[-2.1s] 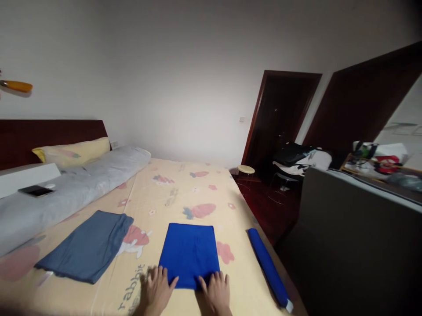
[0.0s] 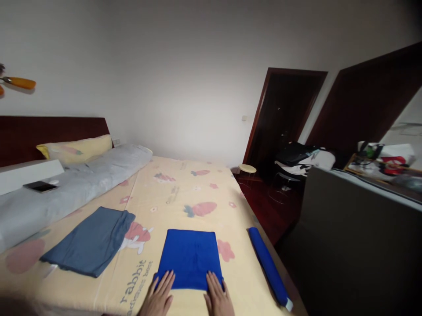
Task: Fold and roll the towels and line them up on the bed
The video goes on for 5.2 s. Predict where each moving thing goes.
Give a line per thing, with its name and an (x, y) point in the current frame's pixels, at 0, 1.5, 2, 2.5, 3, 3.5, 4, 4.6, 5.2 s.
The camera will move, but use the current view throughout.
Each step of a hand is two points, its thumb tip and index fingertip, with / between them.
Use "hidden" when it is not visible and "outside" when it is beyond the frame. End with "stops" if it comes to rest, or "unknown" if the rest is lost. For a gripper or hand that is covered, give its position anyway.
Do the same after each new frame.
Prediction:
left hand: (169, 294)/(177, 276) (166, 292)/(179, 276) (164, 281)/(168, 273) (179, 285)/(188, 272) (175, 279)/(184, 264) (173, 275)/(179, 260) (174, 267)/(175, 253) (153, 281)/(168, 268) (161, 274)/(167, 263)
right hand: (204, 294)/(204, 275) (200, 287)/(198, 276) (207, 286)/(207, 269) (192, 289)/(188, 274) (193, 288)/(191, 264) (197, 276)/(198, 261) (205, 267)/(210, 255) (216, 280)/(211, 269) (209, 280)/(206, 267)

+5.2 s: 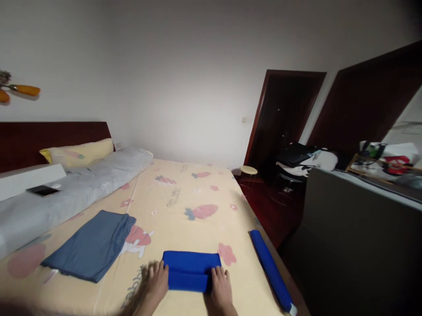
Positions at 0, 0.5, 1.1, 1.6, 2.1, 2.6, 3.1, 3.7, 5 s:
left hand: (162, 279)/(168, 268) (174, 282)/(177, 267) (178, 269)/(178, 256) (183, 272)/(187, 258) (177, 269)/(179, 254) (157, 289)/(169, 273) (164, 281)/(172, 268) (175, 285)/(177, 262) (175, 282)/(177, 255)
right hand: (211, 285)/(207, 272) (205, 284)/(207, 267) (202, 268)/(205, 257) (195, 273)/(195, 261) (205, 271)/(206, 256) (217, 289)/(209, 273) (206, 283)/(203, 269) (203, 283)/(204, 263) (202, 278)/(203, 256)

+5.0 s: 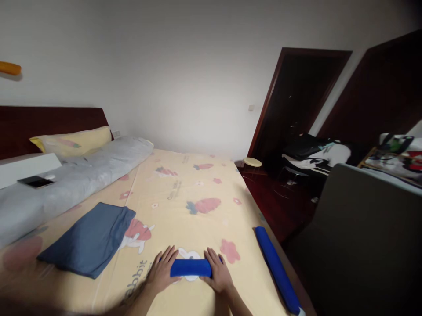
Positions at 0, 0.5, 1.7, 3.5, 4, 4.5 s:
bright blue towel: (191, 268) (191, 268) (223, 276) (264, 267) stops
gray-blue towel: (92, 239) (92, 239) (92, 239) (105, 247) (195, 280) (213, 283)
left hand: (177, 276)/(179, 250) (181, 273)/(191, 257) outside/(204, 288) (140, 239)/(144, 241) (172, 281)/(172, 272) (192, 265)/(190, 266)
right hand: (204, 274)/(205, 251) (200, 274)/(195, 258) (239, 254)/(237, 244) (249, 285)/(248, 279) (226, 277)/(227, 269) (186, 261)/(186, 268)

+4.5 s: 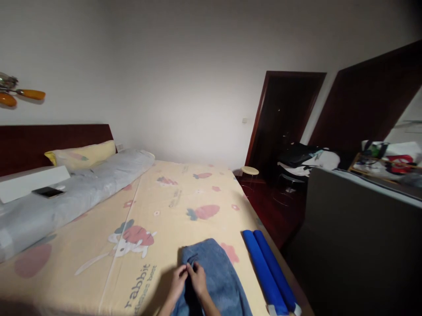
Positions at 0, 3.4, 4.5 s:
gray-blue towel: (212, 281) (186, 269) (186, 251)
left hand: (193, 266)/(191, 268) (115, 279)/(111, 269) (156, 238)/(155, 230)
right hand: (188, 261)/(188, 270) (251, 299)/(252, 305) (224, 242)/(226, 236)

